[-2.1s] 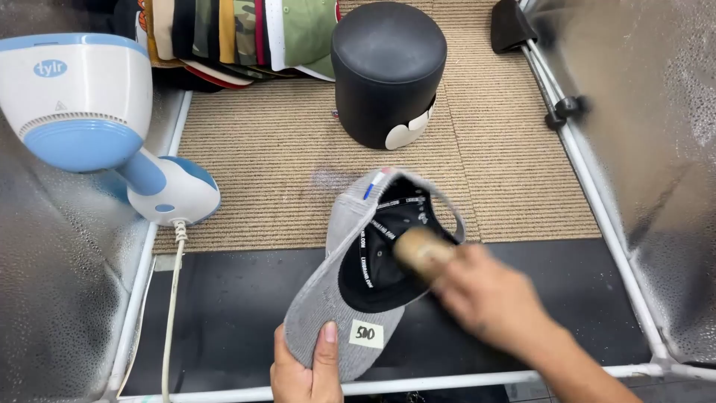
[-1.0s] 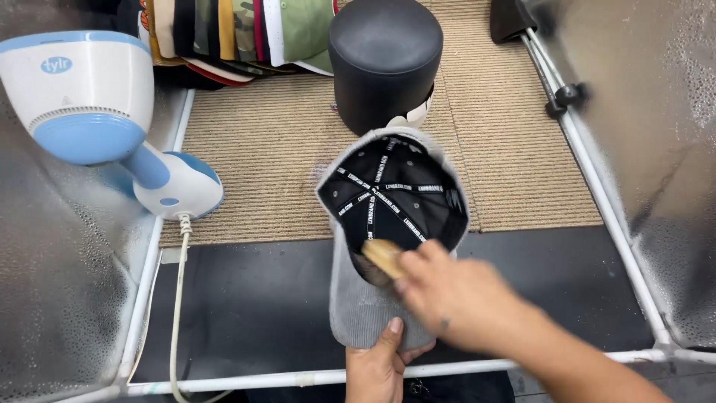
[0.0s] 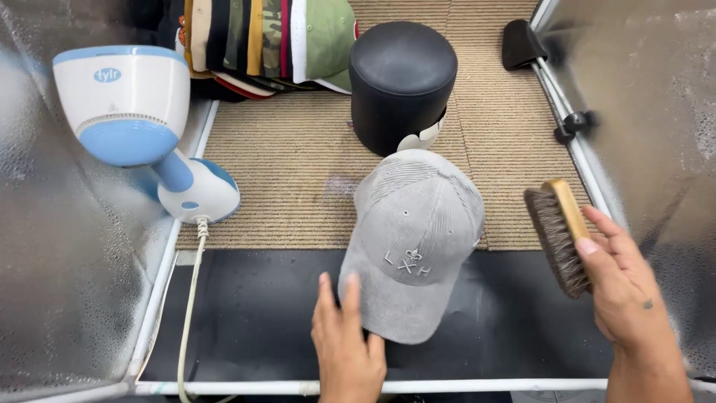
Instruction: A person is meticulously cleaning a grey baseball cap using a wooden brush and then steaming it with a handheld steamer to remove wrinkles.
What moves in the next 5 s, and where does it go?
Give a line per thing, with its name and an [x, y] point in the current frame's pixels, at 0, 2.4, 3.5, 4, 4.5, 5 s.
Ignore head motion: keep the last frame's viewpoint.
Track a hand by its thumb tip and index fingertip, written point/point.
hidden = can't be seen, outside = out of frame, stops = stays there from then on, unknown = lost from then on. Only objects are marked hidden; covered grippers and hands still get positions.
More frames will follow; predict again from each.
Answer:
grey corduroy baseball cap: [412, 244] [371, 240] [386, 250] [400, 255] [399, 246] [399, 248]
wooden bristle brush: [559, 237] [524, 193] stops
curved beige cap insert: [422, 137] hidden [465, 284] [382, 259] [394, 246] [410, 251]
left hand: [370, 333]/[350, 277] [356, 303]/[337, 295] [386, 324]/[338, 293] [358, 294]/[345, 272] [376, 289]/[367, 276] [382, 250]/[376, 247]
right hand: [586, 244]/[585, 211] [415, 144]/[395, 124] [537, 209]/[512, 193] [429, 223]/[428, 229] [437, 233]/[416, 220] [427, 229]/[417, 225]

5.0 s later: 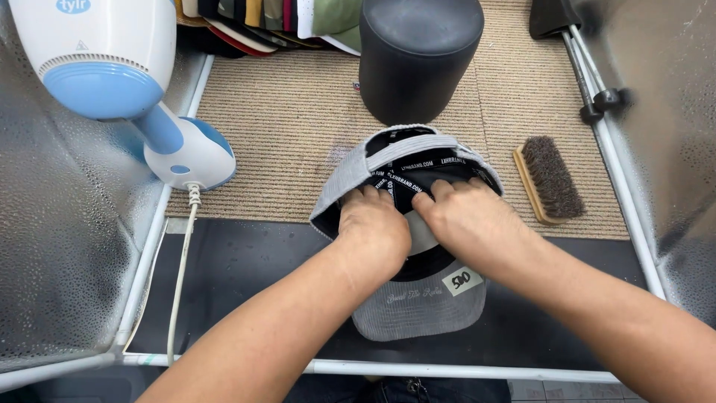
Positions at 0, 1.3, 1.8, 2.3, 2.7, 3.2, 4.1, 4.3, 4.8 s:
grey corduroy baseball cap: [405, 229] [412, 235] [410, 236] [410, 237] [406, 239] [414, 242] [411, 243] [412, 246] [414, 249]
curved beige cap insert: [416, 233] [442, 217] [434, 225] [436, 226] [426, 229] [418, 247] [411, 254] stops
left hand: [387, 230]/[380, 227] [385, 229]/[387, 225] [385, 222]/[384, 226] [380, 227]/[386, 234] [380, 240]/[383, 238] [416, 283]/[388, 248] [382, 272]/[374, 257] [377, 268]/[376, 253] [374, 258]/[370, 253]
right hand: [438, 211]/[427, 206] [381, 301]/[390, 268] [371, 297]/[371, 278] [374, 298]/[351, 268] [391, 302]/[405, 273] [437, 298]/[443, 250] [419, 305]/[436, 235] [419, 304]/[435, 238] [432, 297]/[445, 253]

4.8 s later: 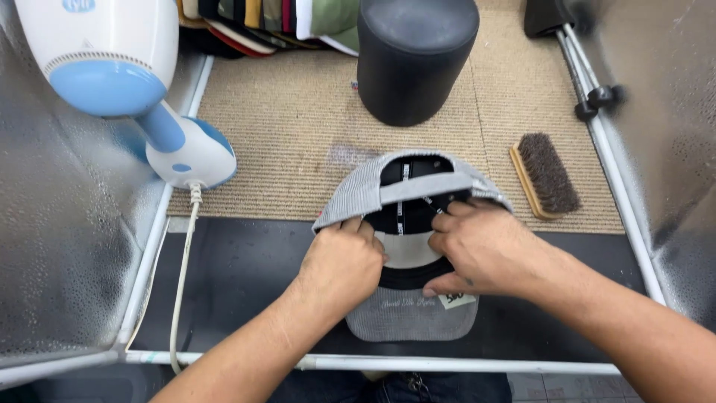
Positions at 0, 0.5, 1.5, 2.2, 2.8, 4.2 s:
grey corduroy baseball cap: [411, 241] [433, 238] [458, 109] [411, 53] [423, 119] [423, 274]
curved beige cap insert: [407, 250] [424, 244] hidden hidden hidden hidden
left hand: [371, 250]/[367, 246] [351, 233]/[327, 191] [379, 40]/[388, 8] outside [353, 24]/[354, 16] outside/[374, 381]
right hand: [429, 287]/[442, 244] [451, 182]/[413, 183] [535, 46]/[526, 22] outside [495, 51]/[468, 59] [391, 367]/[395, 364]

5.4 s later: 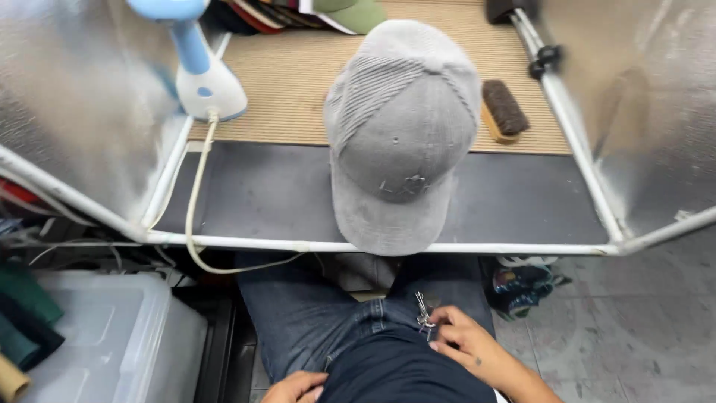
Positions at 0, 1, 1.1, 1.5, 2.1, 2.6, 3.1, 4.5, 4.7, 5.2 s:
grey corduroy baseball cap: [401, 140] [403, 149] [402, 147] [401, 146] [401, 172] [403, 164] stops
left hand: [320, 382]/[327, 368] [355, 60]/[356, 69] [358, 56]/[356, 69] [353, 55]/[353, 70] [353, 86]/[357, 87] [329, 78]/[334, 82] [346, 182]/[325, 161] [346, 216]/[334, 208] [345, 199]/[336, 192] [344, 208]/[335, 201]
right hand: [431, 336]/[445, 346] [436, 44]/[430, 54] [429, 43]/[423, 54] [431, 49]/[421, 50] [424, 72]/[420, 68] [421, 82]/[417, 84] [430, 70]/[424, 81] [429, 85]/[425, 86] [422, 77]/[420, 80] [426, 79]/[420, 81]

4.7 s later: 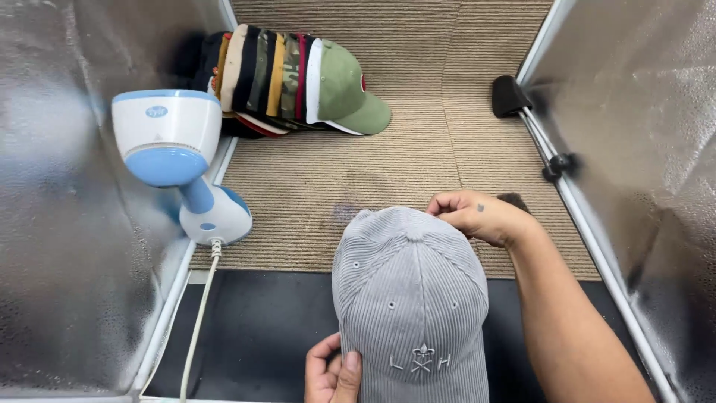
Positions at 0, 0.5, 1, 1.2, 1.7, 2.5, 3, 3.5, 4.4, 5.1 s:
left hand: [354, 356]/[343, 338] [353, 361]/[342, 345] [355, 367]/[343, 353] [350, 349]/[343, 334] [355, 350]/[352, 342] [323, 254]/[317, 237] [366, 217]/[369, 213] [365, 221]/[368, 212] [334, 301]/[333, 303] [314, 342]/[313, 336]
right hand: [430, 226]/[428, 226] [434, 226]/[428, 228] [434, 223]/[430, 229] [435, 219]/[431, 223] [451, 222]/[447, 223] [484, 224]/[472, 208] [418, 215]/[409, 212] [416, 212]/[411, 212] [473, 282]/[468, 262] [486, 240]/[478, 231]

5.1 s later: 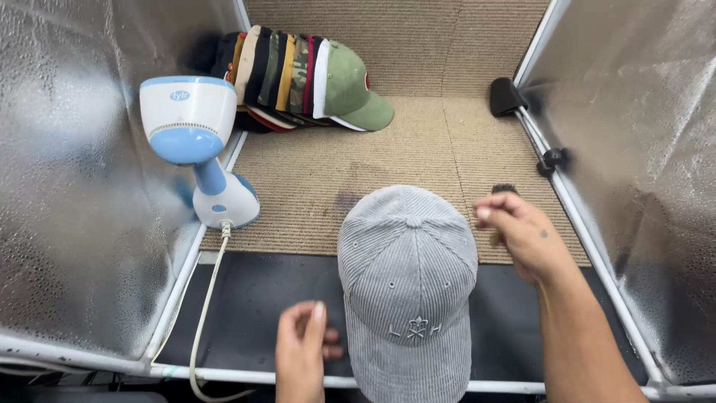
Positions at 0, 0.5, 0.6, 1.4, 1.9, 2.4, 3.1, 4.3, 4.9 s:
grey corduroy baseball cap: [407, 293] [410, 291] [410, 291] [409, 293] [412, 313] stops
wooden bristle brush: [506, 196] [506, 196] [506, 196] [513, 218] [529, 186] [410, 271] [421, 185] [451, 198] [493, 271]
left hand: [319, 311]/[317, 307] [377, 364]/[366, 352] [377, 366]/[365, 354] [375, 370]/[353, 344] [438, 375]/[405, 329] [458, 330]/[407, 290] [452, 329]/[414, 300] [452, 332]/[414, 305] [450, 335]/[413, 299]
right hand: [483, 214]/[475, 207] [397, 196]/[389, 199] [394, 197]/[391, 204] [482, 201]/[508, 189] [569, 187]/[571, 198] [432, 313]/[416, 273] [428, 183]/[418, 170] [437, 188]/[460, 210] [505, 269]/[496, 257]

